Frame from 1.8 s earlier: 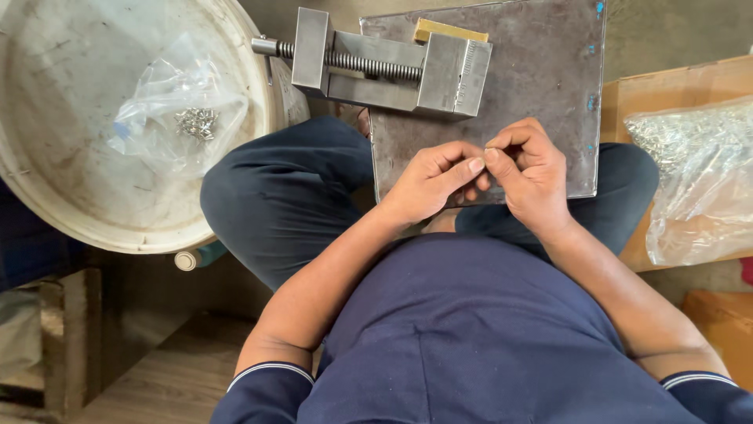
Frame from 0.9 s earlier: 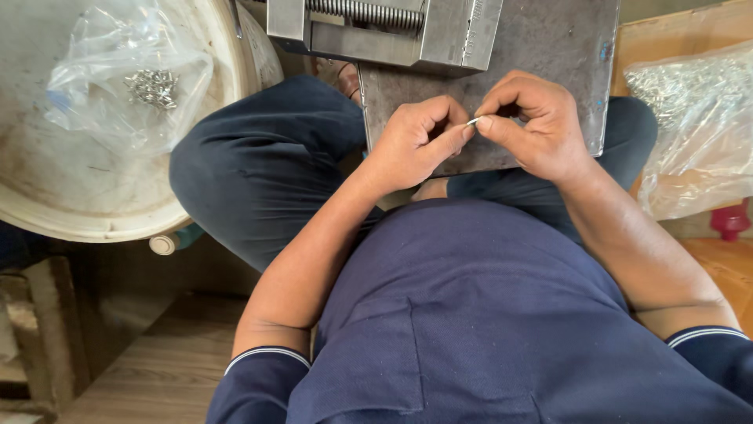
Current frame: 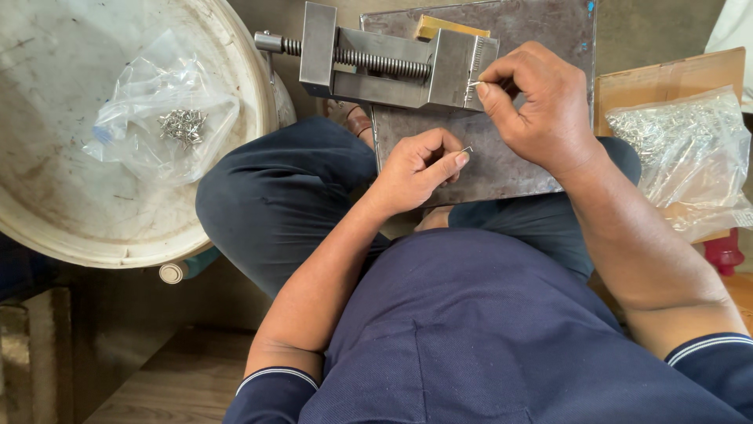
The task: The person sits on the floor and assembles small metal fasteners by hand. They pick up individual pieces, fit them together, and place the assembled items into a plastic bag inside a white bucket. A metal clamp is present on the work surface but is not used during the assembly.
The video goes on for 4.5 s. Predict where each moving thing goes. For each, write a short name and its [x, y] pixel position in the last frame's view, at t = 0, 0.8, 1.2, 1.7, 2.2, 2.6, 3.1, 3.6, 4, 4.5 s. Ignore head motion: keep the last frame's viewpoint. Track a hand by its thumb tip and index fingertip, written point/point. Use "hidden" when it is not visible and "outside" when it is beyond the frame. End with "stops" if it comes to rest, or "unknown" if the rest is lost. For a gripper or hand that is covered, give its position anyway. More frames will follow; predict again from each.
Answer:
small metal pin: [468, 150] [465, 146] [482, 103] [473, 92] hidden hidden hidden hidden hidden hidden
left hand: [463, 158]/[456, 166] [461, 152]/[456, 149] [459, 149]/[453, 124] [464, 152]/[459, 131] [457, 153]/[451, 135] [432, 168]/[428, 156] [439, 173]/[433, 164] [440, 174]/[435, 165] [436, 172]/[430, 162] [455, 164]/[451, 157]
right hand: [484, 85]/[491, 86] [474, 147]/[479, 142] [494, 104]/[498, 103] [482, 92]/[485, 92] [491, 107]/[488, 98] outside [666, 179]/[682, 168] [677, 186]/[678, 182] [711, 198]/[711, 200] [739, 193]/[741, 199]

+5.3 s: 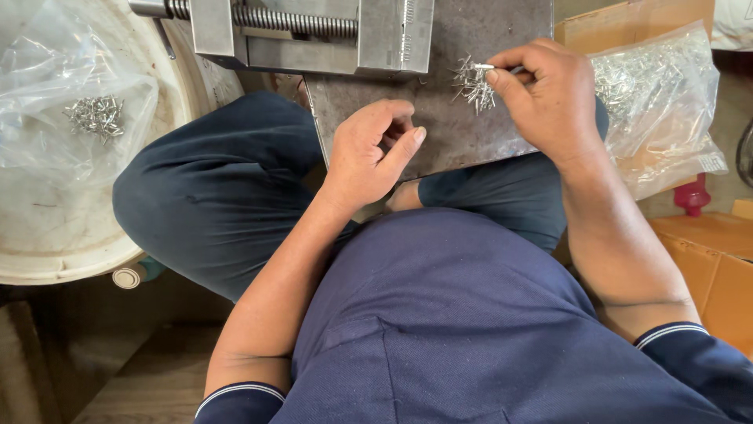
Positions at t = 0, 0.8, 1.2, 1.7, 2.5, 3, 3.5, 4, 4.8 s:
small metal pin: [484, 67] [440, 100] [432, 111] [439, 47] hidden hidden hidden hidden hidden
small metal pin: hidden hidden hidden hidden [420, 99] [423, 108] [426, 117] [440, 63] [442, 61]
left hand: [419, 134]/[411, 122] [432, 103]/[437, 101] [425, 113]/[429, 130] [406, 100]/[416, 115] [399, 96]/[414, 111] [428, 125]/[424, 133] [413, 113]/[422, 132] [418, 118]/[428, 83] [425, 126]/[420, 93]
right hand: [492, 74]/[497, 63] [443, 107]/[444, 101] [438, 118]/[439, 108] [450, 45]/[455, 43] [434, 112]/[431, 89] [436, 127]/[437, 114] [430, 123]/[433, 112] [449, 58]/[459, 60] [448, 56]/[460, 54]

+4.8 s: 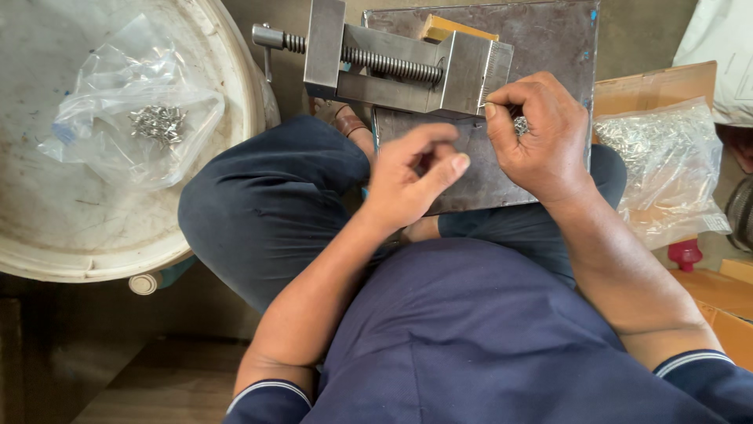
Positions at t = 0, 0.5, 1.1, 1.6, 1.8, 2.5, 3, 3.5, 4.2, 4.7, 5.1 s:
small metal pin: [484, 106] [477, 134] [469, 170] [471, 172] [473, 170] hidden hidden hidden [480, 98] stops
steel vise screw handle: [267, 38] [266, 35] [281, 37] [295, 32] [292, 32] [280, 38] [280, 38] [282, 36] [275, 20] stops
left hand: [465, 161]/[461, 131] outside [276, 7]/[272, 45] [272, 30]/[258, 23] [274, 29]/[258, 26] [261, 4]/[277, 44] [262, 3]/[270, 54] [264, 1]/[272, 51] outside stops
right hand: [490, 102]/[501, 102] [486, 136]/[491, 134] [475, 175]/[487, 169] [477, 175]/[490, 169] [478, 175]/[490, 171] [477, 168]/[495, 184] [476, 167]/[494, 187] [469, 166]/[488, 178] [487, 98]/[496, 99] stops

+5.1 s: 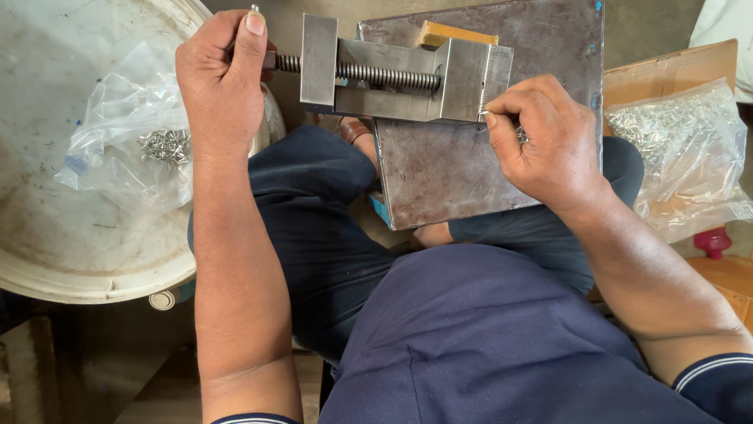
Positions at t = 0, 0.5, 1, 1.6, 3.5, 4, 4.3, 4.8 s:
steel vise screw handle: [264, 60] [264, 62] [264, 62] [264, 61] [272, 85] [270, 83] [267, 81] [273, 85]
left hand: [254, 16]/[270, 31] [259, 19]/[271, 30] [253, 12]/[268, 35] [254, 12]/[268, 37] [256, 45]/[271, 68] [252, 48]/[261, 57] [260, 51]/[266, 71] [266, 56]/[272, 79]
right hand: [490, 113]/[498, 110] [491, 112]/[499, 110] [491, 111]/[500, 114] [490, 107]/[501, 109] [512, 146]/[518, 139] unknown

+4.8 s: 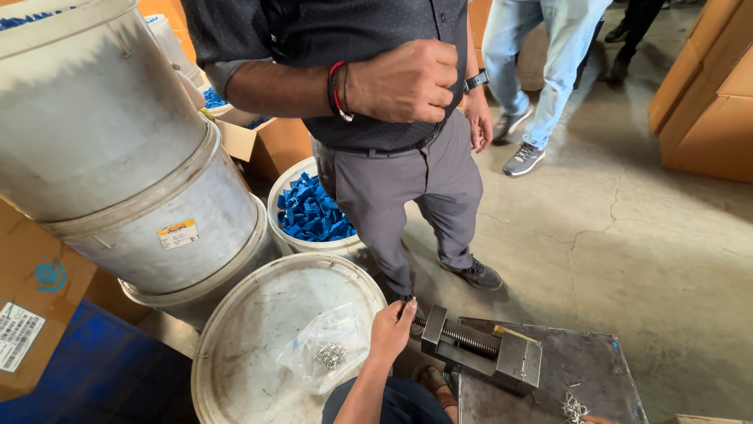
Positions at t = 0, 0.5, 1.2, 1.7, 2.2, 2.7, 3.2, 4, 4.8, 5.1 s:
steel vise screw handle: [411, 318] [414, 318] [420, 316] [440, 316] [440, 325] [434, 326] [435, 333] [408, 325] stops
left hand: [413, 303]/[410, 315] [416, 302]/[414, 313] [419, 299]/[415, 309] [411, 298]/[410, 309] [400, 300]/[403, 311] [408, 301]/[407, 314] [404, 302]/[400, 321] [381, 305]/[382, 310] [394, 307]/[394, 313] [394, 307]/[393, 313]
right hand: [575, 395]/[586, 379] [674, 372]/[684, 343] [683, 423]/[664, 371] [589, 406]/[577, 356] [620, 126]/[641, 127] [587, 408]/[587, 390] [579, 414]/[581, 396] [574, 409]/[575, 394] [595, 392]/[591, 381] [557, 391]/[553, 374]

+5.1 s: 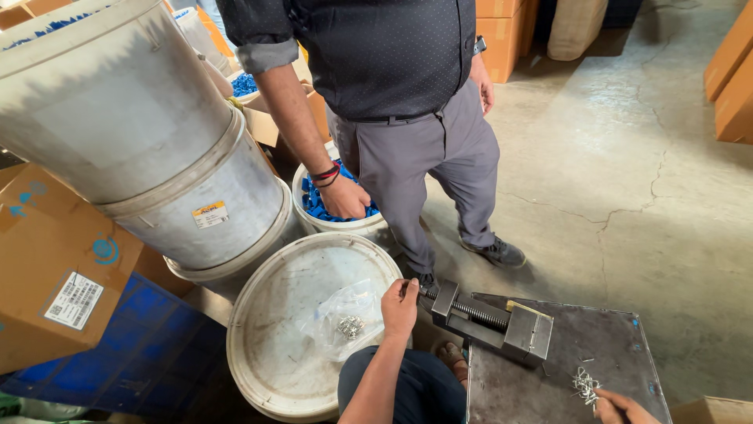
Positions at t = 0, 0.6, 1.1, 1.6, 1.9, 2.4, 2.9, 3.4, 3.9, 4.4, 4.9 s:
small metal pin: hidden hidden hidden hidden hidden hidden hidden hidden [548, 363] [543, 363] [543, 323]
steel vise screw handle: [416, 290] [435, 281] [435, 281] [435, 281] [436, 280] [434, 271] [424, 272] stops
left hand: [416, 280]/[415, 286] [400, 261]/[389, 254] [354, 272]/[296, 266] [424, 292]/[402, 275] [422, 291]/[416, 283] [405, 279]/[402, 279] [401, 282]/[393, 275] [444, 314]/[442, 308] [538, 362]/[546, 384] [533, 358]/[533, 379] [537, 358]/[545, 342]
right hand: [580, 367]/[578, 350] [649, 368]/[652, 335] [679, 346]/[698, 304] [611, 395]/[620, 368] [601, 400]/[609, 401] [606, 358]/[606, 354] [583, 344]/[593, 347] [594, 349]/[603, 357] [549, 367]/[554, 364] [545, 368]/[547, 364] [553, 323]/[555, 324]

